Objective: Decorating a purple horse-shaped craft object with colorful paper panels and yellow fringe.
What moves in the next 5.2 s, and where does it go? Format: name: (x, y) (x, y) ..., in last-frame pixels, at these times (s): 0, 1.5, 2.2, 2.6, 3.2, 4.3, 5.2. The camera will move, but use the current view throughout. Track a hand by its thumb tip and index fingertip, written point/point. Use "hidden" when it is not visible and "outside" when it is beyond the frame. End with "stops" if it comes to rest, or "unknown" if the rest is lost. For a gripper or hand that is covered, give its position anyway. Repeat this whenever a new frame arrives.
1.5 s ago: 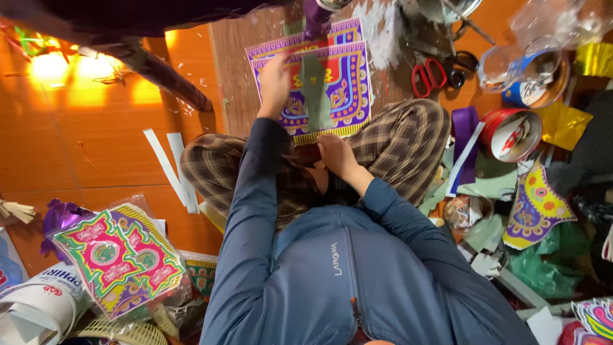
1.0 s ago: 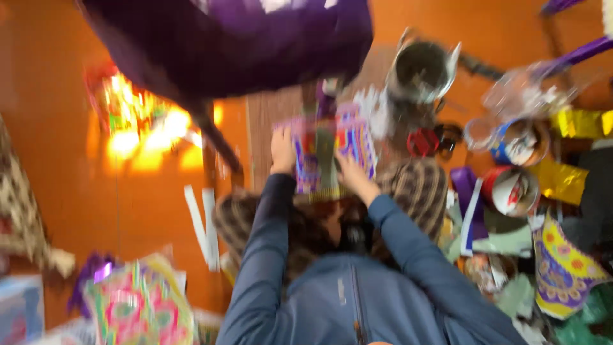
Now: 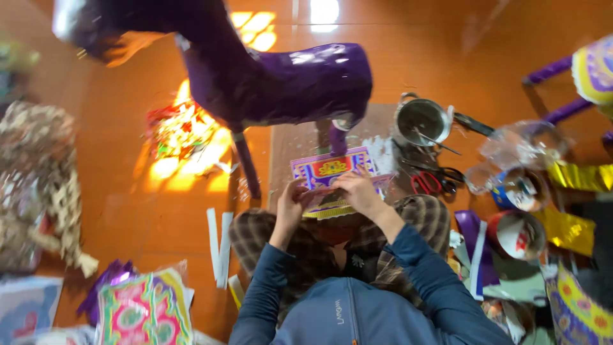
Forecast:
purple patterned panel with dark green cutout: (333, 196) (309, 138) (306, 140) (318, 137) (323, 136) (304, 129) (304, 129)
left hand: (313, 197)/(306, 181) (248, 144)/(242, 150) (247, 139)/(241, 152) (319, 98)/(310, 85) (324, 85)/(303, 74) (280, 93)/(278, 72) (240, 106)/(220, 98)
right hand: (336, 193)/(333, 186) (364, 109)/(367, 109) (361, 109)/(365, 114) (362, 109)/(366, 113) (361, 109)/(366, 115) (375, 100)/(377, 90) (267, 100)/(269, 74)

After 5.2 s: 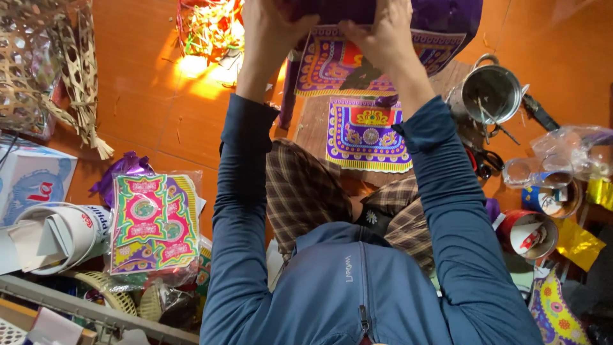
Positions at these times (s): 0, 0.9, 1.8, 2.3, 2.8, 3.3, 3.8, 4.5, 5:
purple patterned panel with dark green cutout: (359, 65) (374, 75) (328, 66) stops
white paper strip: hidden hidden hidden (243, 133) (239, 88) (277, 66) (273, 15) outside outside
left hand: (312, 18)/outside (311, 120)/(307, 102) (231, 140)/(230, 139) (240, 141)/(232, 138) (217, 120)/(212, 112) (263, 92)/(250, 73) outside outside outside
right hand: (346, 18)/outside (395, 112)/(400, 102) (454, 152)/(454, 153) (470, 160)/(467, 161) (408, 143)/(404, 136) (263, 84)/(261, 73) outside outside outside

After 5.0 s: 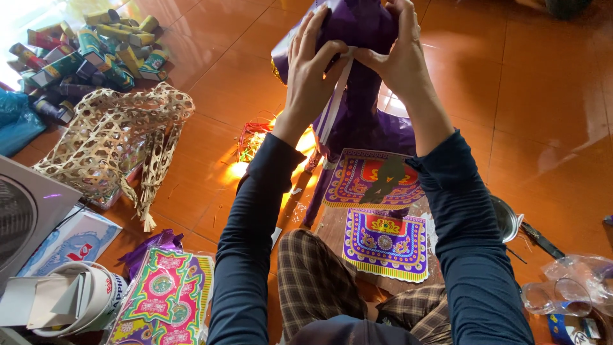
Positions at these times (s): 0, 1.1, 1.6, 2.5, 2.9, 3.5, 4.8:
white paper strip: (334, 103) hidden hidden hidden hidden (351, 111) (351, 111)
dragon head paper cutout: hidden hidden outside outside (403, 324) (477, 237) (387, 214)
left hand: (350, 59)/(345, 52) (371, 301)/(376, 289) (336, 288)/(337, 286) (393, 328)/(412, 316) (393, 324)/(394, 320) (361, 296)/(368, 284) (389, 224)/(385, 222)
right hand: (348, 53)/outside outside outside outside (416, 325)/(414, 311) (484, 241)/(485, 239) (385, 230)/(385, 219)

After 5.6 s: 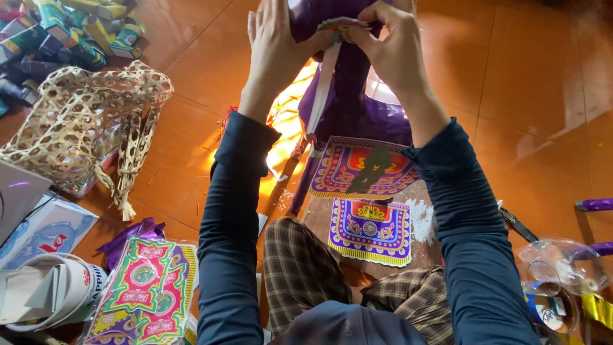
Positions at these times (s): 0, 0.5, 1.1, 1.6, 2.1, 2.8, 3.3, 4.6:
dragon head paper cutout: (340, 29) (345, 43) hidden hidden hidden hidden hidden hidden
yellow fringe strip: hidden hidden (247, 308) (240, 272) (341, 257) (361, 254) (353, 252) (349, 252)
thin glue stick: hidden hidden hidden hidden hidden (476, 239) (444, 241) (362, 238)
plastic bag of pink and green paper panels: (146, 290) (146, 290) (132, 311) (141, 306) stops
left hand: (331, 36)/outside (327, 51)/(312, 39) (189, 275)/(183, 266) (236, 283)/(231, 278) (341, 249)/(344, 243) (361, 268)/(360, 263) (351, 270)/(351, 262) (351, 279)/(347, 271)
right hand: (347, 30)/(357, 28) (363, 35)/(371, 24) (408, 236)/(406, 234) (391, 250)/(389, 248) (355, 248)/(356, 220) (471, 251)/(477, 243) (441, 260)/(441, 251) (371, 252)/(367, 247)

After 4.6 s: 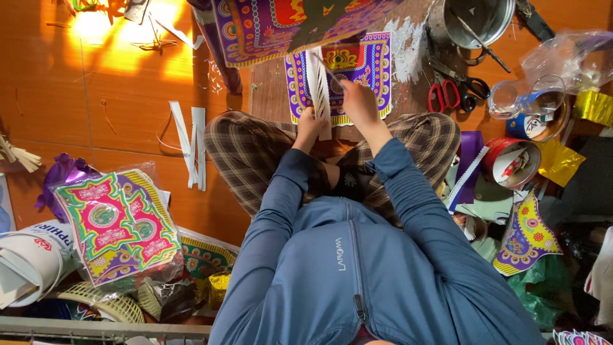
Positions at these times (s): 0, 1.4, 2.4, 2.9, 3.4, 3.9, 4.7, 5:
yellow fringe strip: (319, 88) (333, 74) (329, 63) (323, 72) (325, 73) (324, 70) (319, 76) (315, 76)
thin glue stick: (330, 73) hidden (395, 81) (330, 98) (324, 71) (322, 89) (337, 112) (340, 128)
left hand: (327, 119)/(321, 110) (317, 100)/(317, 94) (321, 97)/(318, 97) (319, 107)/(320, 107) (320, 108)/(319, 109) (320, 107)/(320, 106) (320, 103)/(322, 100) (316, 96)/(317, 91)
right hand: (345, 89)/(338, 82) (372, 168)/(362, 160) (387, 116)/(383, 100) (355, 122)/(342, 110) (347, 100)/(338, 84) (349, 114)/(338, 101) (357, 138)/(343, 122) (361, 156)/(344, 140)

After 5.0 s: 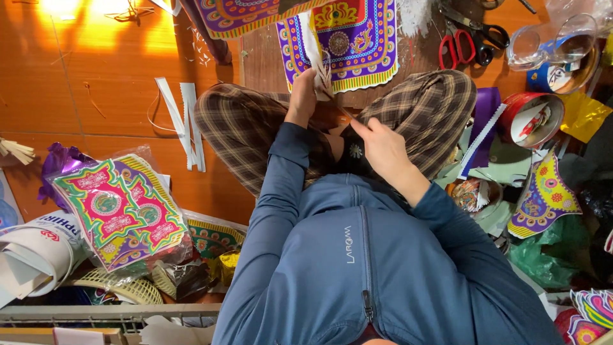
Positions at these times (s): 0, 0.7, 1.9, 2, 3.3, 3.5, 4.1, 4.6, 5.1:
yellow fringe strip: (314, 50) (301, 38) (340, 101) (343, 114) (353, 73) (355, 71) (353, 74) (307, 31) hidden
thin glue stick: (339, 105) (413, 68) (606, 49) (606, 49) (606, 49) (606, 49) (606, 49) hidden hidden
left hand: (316, 72)/(318, 66) (311, 72)/(312, 58) (327, 118)/(332, 84) (330, 118)/(329, 100) (278, 84)/(265, 56) (274, 83)/(268, 64) (263, 82)/(259, 64) (148, 84)/(125, 76) unknown
right hand: (367, 133)/(348, 117) (416, 102)/(413, 85) (354, 117)/(345, 119) (360, 117)/(356, 119) (437, 77)/(440, 51) (436, 74)/(459, 28) (445, 66)/(454, 32) (453, 17)/outside unknown

